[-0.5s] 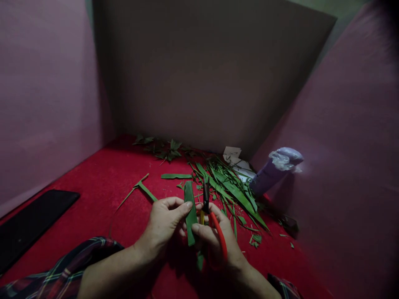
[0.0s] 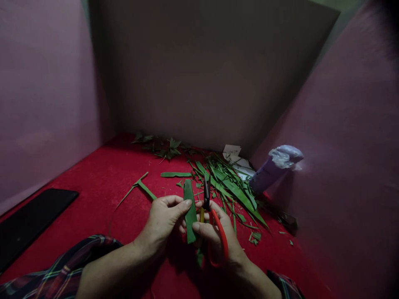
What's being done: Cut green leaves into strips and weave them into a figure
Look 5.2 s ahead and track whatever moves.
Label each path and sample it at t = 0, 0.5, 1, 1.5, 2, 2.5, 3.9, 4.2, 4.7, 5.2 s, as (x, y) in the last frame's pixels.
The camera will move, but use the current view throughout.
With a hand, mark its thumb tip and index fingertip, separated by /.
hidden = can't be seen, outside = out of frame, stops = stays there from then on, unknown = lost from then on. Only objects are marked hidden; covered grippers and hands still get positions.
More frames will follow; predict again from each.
scissors with red and yellow handles: (208, 214) (208, 214) (208, 215) (211, 215) (214, 213) (212, 215) (200, 229) stops
wide green leaf strip: (190, 212) (190, 211) (190, 212) (187, 207) (185, 198) (185, 198) (173, 185) stops
left hand: (193, 200)/(190, 209) (195, 201)/(190, 210) (192, 202)/(188, 210) (190, 196)/(185, 203) (188, 190)/(185, 196) (188, 189)/(184, 195) (177, 179)/(173, 175) stops
right hand: (193, 224)/(198, 207) (192, 226)/(198, 208) (193, 228)/(198, 210) (200, 220)/(202, 209) (199, 219)/(204, 210) (197, 222)/(205, 209) (191, 248)/(197, 232) (192, 248)/(198, 233) (194, 242)/(197, 230) (194, 241)/(197, 236)

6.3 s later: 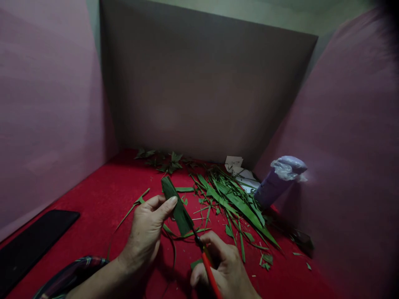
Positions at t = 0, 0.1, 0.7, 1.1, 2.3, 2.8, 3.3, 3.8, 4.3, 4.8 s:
wide green leaf strip: (176, 206) (178, 208) (179, 209) (182, 213) (184, 217) (184, 217) (185, 220) (186, 221) (188, 224) (190, 229)
left hand: (178, 198)/(177, 201) (178, 199)/(177, 203) (179, 200)/(177, 208) (182, 205)/(181, 210) (184, 207)/(183, 215) (185, 206)/(183, 214) (186, 209)/(184, 217) (187, 210)/(186, 218) (189, 212)/(186, 220) (191, 214)/(187, 222)
right hand: (198, 271)/(197, 257) (198, 274)/(196, 258) (200, 267)/(197, 256) (200, 270)/(196, 257) (193, 261)/(197, 259) (195, 261)/(198, 259) (189, 264)/(196, 255) (193, 261)/(199, 256) (193, 263)/(198, 253) (190, 262)/(197, 243)

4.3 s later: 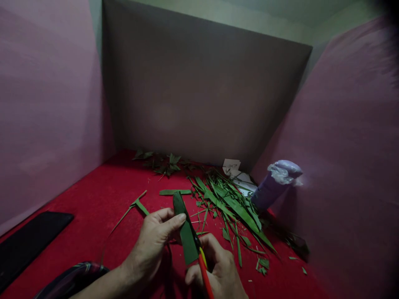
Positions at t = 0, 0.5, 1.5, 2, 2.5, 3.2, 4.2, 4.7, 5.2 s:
scissors with red and yellow handles: (200, 253) (200, 251) (199, 250) (199, 251) (199, 251) (201, 249) (202, 248) stops
wide green leaf strip: (185, 228) (187, 232) (186, 230) (188, 236) (189, 237) (190, 239) (192, 245) (192, 246) (194, 251)
left hand: (187, 215)/(184, 224) (189, 218)/(185, 225) (188, 217)/(182, 226) (189, 221)/(184, 230) (189, 222)/(185, 232) (192, 222)/(186, 234) (194, 227)/(187, 239) (195, 229)/(188, 240) (197, 231)/(188, 241)
right hand: (190, 268)/(195, 257) (187, 267)/(195, 247) (191, 262)/(192, 249) (188, 261)/(191, 249) (189, 259)/(192, 255) (188, 257)/(193, 250) (190, 257)/(195, 252) (190, 255)/(195, 246) (194, 252)/(197, 247)

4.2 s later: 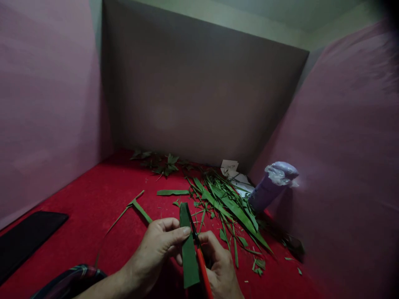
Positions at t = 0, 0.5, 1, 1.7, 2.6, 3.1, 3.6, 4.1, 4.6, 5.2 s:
scissors with red and yellow handles: (199, 249) (199, 247) (201, 247) (213, 219) stops
wide green leaf strip: (189, 245) (190, 247) (191, 252) (190, 253) (198, 265) (195, 257) (203, 251) (203, 240) (198, 246) (198, 247)
left hand: (192, 227)/(185, 239) (193, 229)/(185, 241) (195, 232)/(186, 242) (198, 239)/(191, 249) (205, 251)/(194, 259) (202, 244)/(192, 253) (192, 247)/(209, 252) (202, 250)/(203, 253) (200, 253)/(195, 249) (202, 256)/(194, 253)
right hand: (187, 258)/(192, 252) (187, 256)/(192, 247) (191, 253)/(194, 248) (207, 232)/(203, 224) (205, 231)/(210, 240) (198, 240)/(204, 248) (206, 234)/(213, 246) (200, 246)/(206, 251) (197, 253)/(203, 259) (196, 254)/(202, 264)

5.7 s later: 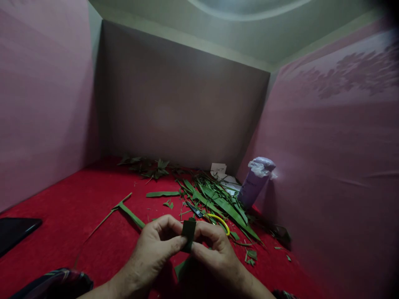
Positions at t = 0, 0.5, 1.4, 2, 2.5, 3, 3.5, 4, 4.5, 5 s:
scissors with red and yellow handles: (204, 217) (204, 217) (204, 217) (204, 217) (204, 217) (203, 218) (205, 216) (200, 227) (196, 237) (195, 238)
wide green leaf strip: (188, 235) (187, 236) (181, 224) (180, 224) (185, 239) (181, 230) (173, 228) (171, 220) (173, 222) (173, 225)
left hand: (191, 239)/(181, 235) (189, 239)/(184, 235) (184, 231)/(184, 229) (184, 228)/(182, 224) (183, 236)/(187, 244) (183, 226)/(182, 232) (179, 217)/(177, 216) (174, 211)/(173, 208) (177, 213)/(173, 210) (176, 215)/(174, 211)
right hand: (188, 245)/(193, 254) (188, 243)/(196, 253) (186, 235)/(193, 245) (192, 228)/(196, 236) (191, 241)/(192, 248) (208, 220)/(205, 226) (213, 223)/(211, 214) (191, 242)/(196, 225) (182, 252)/(190, 240) (181, 253)/(190, 242)

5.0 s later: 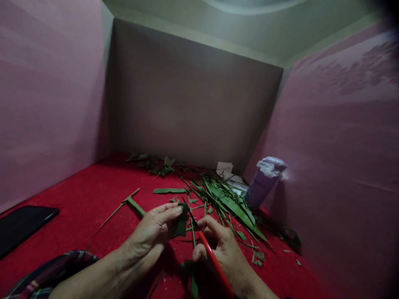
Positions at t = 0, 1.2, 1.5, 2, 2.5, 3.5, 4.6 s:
scissors with red and yellow handles: (201, 235) (200, 235) (200, 235) (210, 223) (209, 215) (209, 215) (210, 218)
wide green leaf strip: (181, 220) (181, 220) (181, 220) (181, 220) (189, 227) (197, 221) (189, 227)
left hand: (183, 211)/(182, 207) (183, 212)/(179, 206) (184, 209)/(179, 207) (184, 211)/(181, 208) (191, 216)/(189, 214) (199, 224)/(196, 218) (191, 219)/(191, 222)
right hand: (189, 248)/(197, 238) (191, 246)/(198, 239) (191, 244)/(199, 240) (204, 226)/(208, 221) (204, 220)/(194, 222) (196, 231)/(198, 225) (214, 219)/(205, 217)

